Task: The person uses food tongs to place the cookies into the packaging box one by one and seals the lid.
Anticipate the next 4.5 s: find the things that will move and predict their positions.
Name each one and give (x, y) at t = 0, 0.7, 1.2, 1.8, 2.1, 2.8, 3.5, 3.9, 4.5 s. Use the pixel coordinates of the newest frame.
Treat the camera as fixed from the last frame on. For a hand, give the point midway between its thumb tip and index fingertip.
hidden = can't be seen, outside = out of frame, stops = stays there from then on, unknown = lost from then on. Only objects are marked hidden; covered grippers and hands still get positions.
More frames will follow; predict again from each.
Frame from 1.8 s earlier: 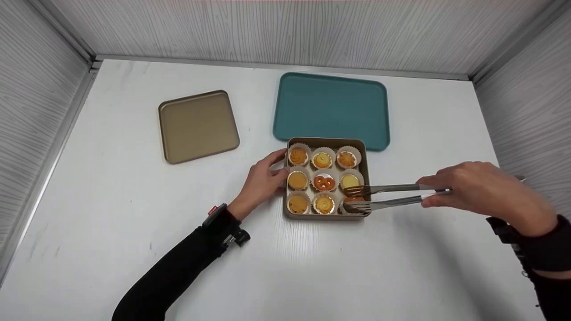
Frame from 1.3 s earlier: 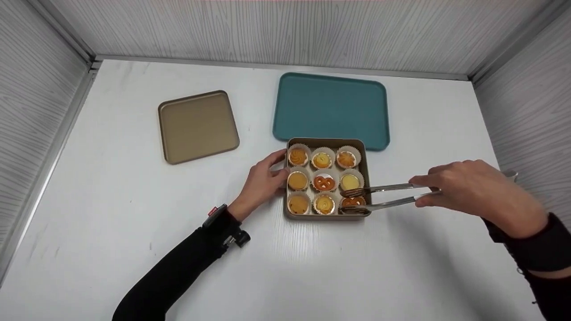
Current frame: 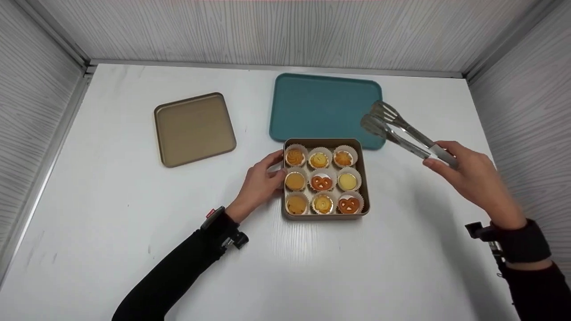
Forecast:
metal food tongs: (421, 146) (431, 144) (427, 154) (413, 169) stops
left hand: (282, 156) (282, 156) (282, 156) (282, 156) (282, 156) (261, 150) (158, 126) (151, 130) (161, 137)
right hand: (426, 152) (434, 147) (427, 156) (411, 170) (409, 169) (391, 145) (371, 147) (369, 148) (371, 144)

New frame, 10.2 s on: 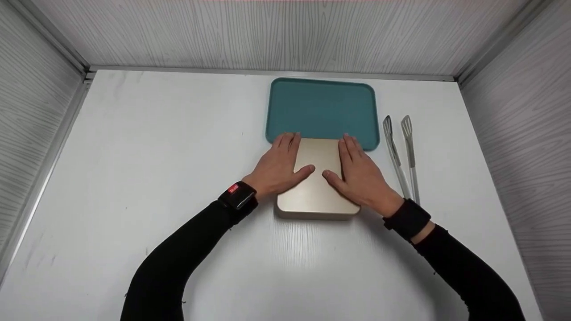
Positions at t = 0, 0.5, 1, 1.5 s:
left hand: (303, 146) (301, 145) (299, 143) (264, 134)
right hand: (331, 152) (330, 152) (336, 148) (370, 136)

